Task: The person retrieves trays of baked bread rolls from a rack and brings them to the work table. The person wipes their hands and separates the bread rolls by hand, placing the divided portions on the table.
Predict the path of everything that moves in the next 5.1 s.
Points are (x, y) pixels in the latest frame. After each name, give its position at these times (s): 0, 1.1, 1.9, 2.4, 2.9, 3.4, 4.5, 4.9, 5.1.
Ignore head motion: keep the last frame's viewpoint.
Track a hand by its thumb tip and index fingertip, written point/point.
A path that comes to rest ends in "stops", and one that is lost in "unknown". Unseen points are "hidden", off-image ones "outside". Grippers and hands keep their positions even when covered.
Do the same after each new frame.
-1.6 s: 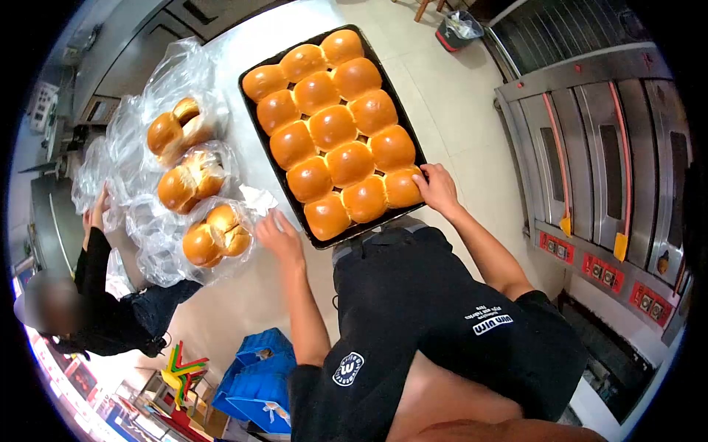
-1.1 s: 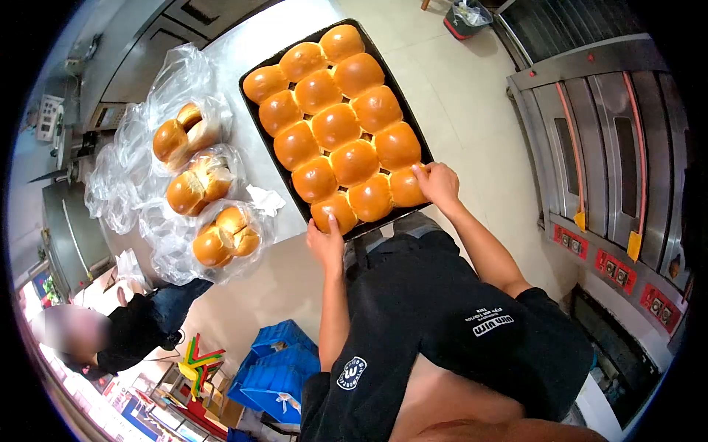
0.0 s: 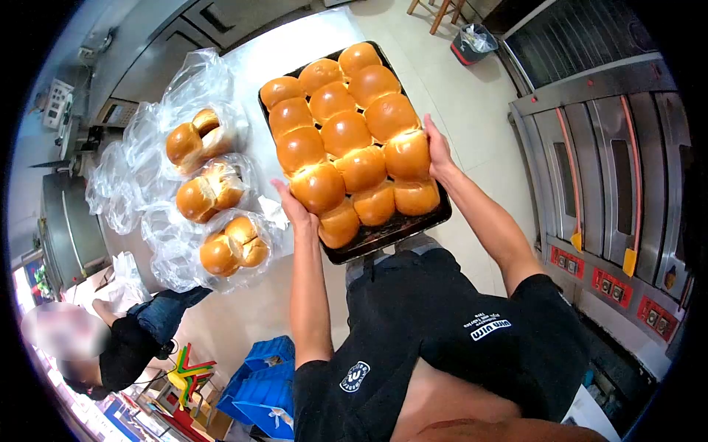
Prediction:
cluster of four bread rolls: (346, 197) (353, 218) (341, 214) (301, 206) (336, 212) (301, 205) (308, 219) stops
pair of bread rolls: (412, 177) (427, 203) (424, 198) (436, 140) (427, 181) (410, 244) stops
slab of nine bread rolls: (333, 102) (343, 126) stops
left hand: (271, 183)/(299, 169) (316, 211)/(317, 181) (301, 227)/(323, 204) (277, 255)/(297, 213) (273, 248)/(287, 207) (288, 237)/(312, 204) (303, 245)/(326, 225) stops
right hand: (428, 115)/(407, 126) (392, 172)/(378, 156) (439, 199)/(409, 182) (455, 153)/(426, 135) (397, 158)/(362, 166) (358, 266)/(352, 239) (402, 192)/(400, 180) (410, 221)/(405, 225) (421, 223)/(424, 231)

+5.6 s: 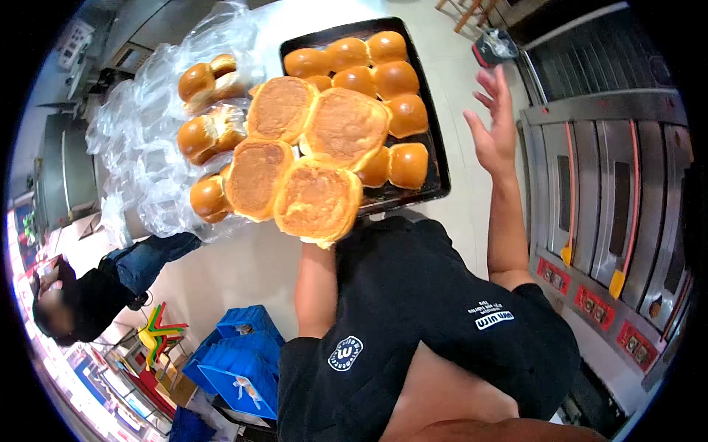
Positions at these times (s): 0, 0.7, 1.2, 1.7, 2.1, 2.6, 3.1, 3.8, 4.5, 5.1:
cluster of four bread rolls: (301, 156) (290, 147) (296, 169) (318, 144) (366, 108) (346, 150) (223, 188) (154, 216) (158, 211) (158, 211)
left hand: (293, 184)/(314, 166) (285, 176)/(303, 149) (284, 171)/(305, 147) (294, 161)/(316, 138) (344, 138)/(296, 98) (294, 189)/(323, 145) (221, 229)/(210, 201) (157, 229)/(161, 226) (148, 234)/(147, 231) (305, 171)/(316, 172)
right hand: (474, 102)/(478, 98) (359, 194)/(373, 183) (436, 119)/(436, 111) (388, 175)/(391, 116) (417, 148)/(405, 106) (381, 149)/(372, 118) (244, 174)/(238, 141) (151, 201)/(154, 201) (249, 114)/(253, 107) (403, 186)/(400, 147)

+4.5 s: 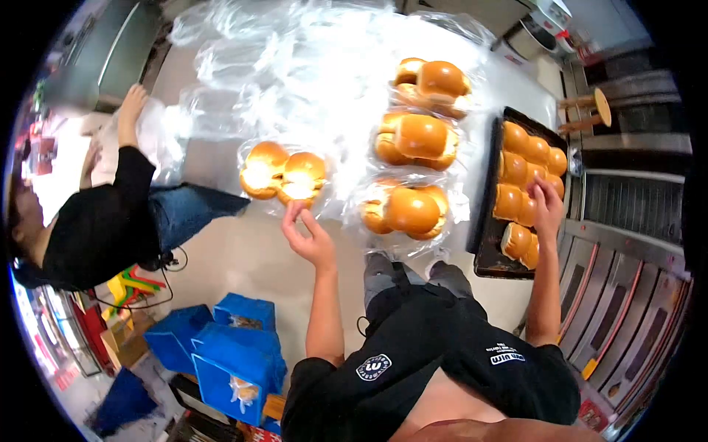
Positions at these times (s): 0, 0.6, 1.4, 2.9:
slab of nine bread rolls: (532, 175) (532, 175) (535, 181) (546, 182)
left hand: (303, 213)/(294, 206) (527, 244)/(526, 246) (528, 166)/(512, 161) (537, 143)/(537, 155)
right hand: (530, 183)/(527, 175) (535, 268)/(548, 243) (561, 180)/(563, 184) (569, 165)/(553, 169)

